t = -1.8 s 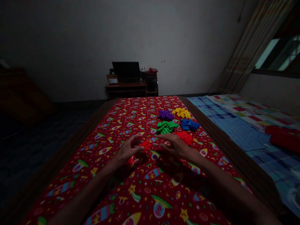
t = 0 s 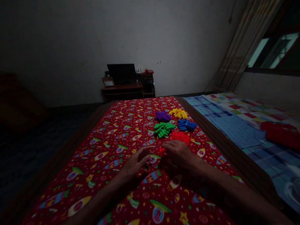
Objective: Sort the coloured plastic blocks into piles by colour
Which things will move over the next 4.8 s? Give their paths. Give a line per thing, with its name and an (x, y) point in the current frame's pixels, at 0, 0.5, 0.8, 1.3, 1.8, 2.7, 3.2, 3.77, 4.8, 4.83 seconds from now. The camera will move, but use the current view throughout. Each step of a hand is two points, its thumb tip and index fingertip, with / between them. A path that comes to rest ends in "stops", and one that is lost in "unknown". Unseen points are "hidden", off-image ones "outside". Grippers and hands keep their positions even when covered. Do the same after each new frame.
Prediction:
heap of coloured plastic blocks: (175, 126) (175, 126) (175, 126) (175, 126) (175, 126) (175, 126) (175, 126) (160, 127) (143, 131) (142, 131)
left hand: (151, 157)/(152, 149) (143, 150)/(145, 148) (121, 142)/(123, 139) (111, 142)/(113, 140) unknown
right hand: (166, 150)/(161, 148) (185, 135)/(181, 135) (202, 115)/(198, 118) (205, 119)/(200, 122) (204, 120)/(200, 122) (203, 118)/(198, 118) unknown

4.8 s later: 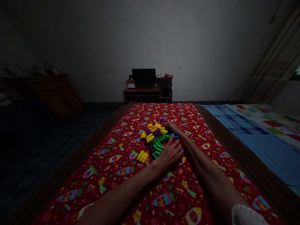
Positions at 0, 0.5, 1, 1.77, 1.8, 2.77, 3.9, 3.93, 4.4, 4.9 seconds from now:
heap of coloured plastic blocks: (158, 140) (145, 140) (142, 140) (138, 143) (138, 143) (133, 148) (142, 149) (142, 149) (141, 148) (139, 153)
left hand: (182, 155)/(183, 152) (148, 145)/(151, 139) (157, 164)/(161, 156) (123, 144)/(121, 135) (123, 144)/(122, 136) (135, 120)/(140, 123) (130, 142)/(130, 133) (130, 139)/(129, 130) (122, 130)/(125, 127) (127, 137)/(132, 129)
right hand: (166, 118)/(159, 125) (151, 111)/(145, 118) (149, 122)/(147, 129) (155, 156)/(153, 140) (153, 155)/(150, 139) (138, 130)/(136, 130) (139, 128)/(140, 136) (139, 128)/(140, 136) (154, 123)/(153, 129) (152, 138)/(147, 133)

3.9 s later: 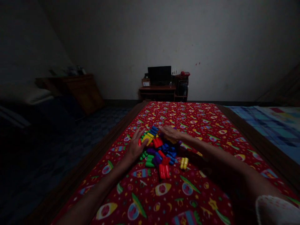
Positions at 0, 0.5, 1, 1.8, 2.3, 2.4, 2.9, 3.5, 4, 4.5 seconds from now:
heap of coloured plastic blocks: (159, 151) (158, 148) (157, 154) (157, 157) (151, 149) (150, 151) (150, 153) (148, 154) stops
left hand: (147, 139)/(146, 129) (139, 128)/(141, 125) (145, 137)/(149, 128) (144, 174)/(144, 153) (136, 155)/(136, 142) (130, 154)/(132, 141) (132, 139)/(136, 133) (115, 136)/(125, 137) stops
right hand: (157, 128)/(157, 136) (173, 124)/(170, 129) (172, 141)/(165, 134) (178, 193)/(169, 165) (144, 175)/(138, 154) (146, 172)/(141, 151) (215, 149)/(212, 143) (232, 148)/(227, 143) (231, 150)/(225, 144) (212, 151)/(209, 141)

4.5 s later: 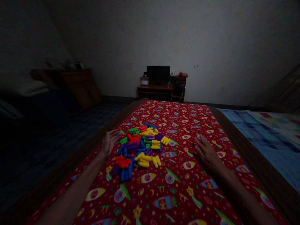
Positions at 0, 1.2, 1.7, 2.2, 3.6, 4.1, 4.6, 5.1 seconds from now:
heap of coloured plastic blocks: (139, 149) (141, 150) (159, 156) hidden (186, 146) (182, 138) (174, 139) (173, 141)
left hand: (109, 130)/(117, 132) (133, 133)/(137, 129) (169, 131)/(174, 128) unknown
right hand: (198, 148)/(196, 139) (207, 150)/(203, 144) (205, 147)/(205, 140) (205, 147)/(204, 140) (206, 147)/(204, 141) (206, 148)/(203, 142) (205, 146)/(204, 140) (195, 134)/(192, 131)

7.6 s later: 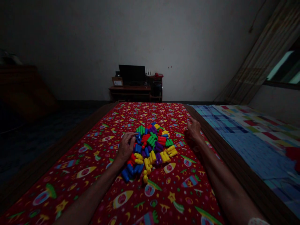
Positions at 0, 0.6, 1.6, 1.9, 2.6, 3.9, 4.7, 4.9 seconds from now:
yellow plastic block: (183, 125) (190, 126) (190, 126) (190, 126) hidden hidden hidden hidden
yellow plastic block: (165, 133) (175, 129) hidden hidden hidden hidden hidden hidden
yellow plastic block: (157, 126) (157, 126) (169, 125) (163, 129) (181, 124) hidden hidden hidden
yellow plastic block: (172, 151) (172, 151) (172, 151) (172, 151) (172, 151) (165, 153) (177, 136) (180, 133)
yellow plastic block: (165, 157) (165, 157) (165, 157) (165, 157) (165, 157) (165, 157) (165, 157) (169, 149)
left hand: (134, 137)/(138, 136) (134, 138)/(138, 137) (134, 138)/(138, 137) (134, 138)/(137, 133) (141, 141)/(144, 140) (133, 138)/(138, 135) stops
right hand: (186, 122)/(185, 119) (173, 129)/(170, 126) (167, 127)/(168, 127) (162, 130)/(160, 132) (182, 125)/(181, 122) (165, 158)/(163, 154) (171, 141)/(167, 140) (164, 167)/(158, 160)

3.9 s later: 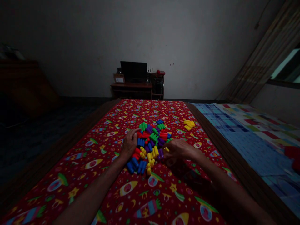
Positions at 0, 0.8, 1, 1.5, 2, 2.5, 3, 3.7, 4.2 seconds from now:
yellow plastic block: (167, 149) (179, 133) (181, 130) hidden hidden hidden hidden hidden hidden
yellow plastic block: (166, 152) (166, 152) (170, 145) (177, 130) (182, 124) hidden hidden hidden hidden
yellow plastic block: (155, 152) (155, 152) (155, 152) (155, 152) (155, 152) (155, 152) (155, 152) (155, 152) (174, 125)
purple plastic block: (161, 154) (161, 154) (160, 156) (162, 173) stops
right hand: (167, 153)/(165, 150) (172, 137)/(169, 137) (166, 161)/(160, 155) (177, 135)/(175, 129) (182, 128)/(180, 122) (191, 119)/(191, 116) (198, 124)/(197, 124) (163, 142)/(162, 143) (174, 129)/(172, 121)

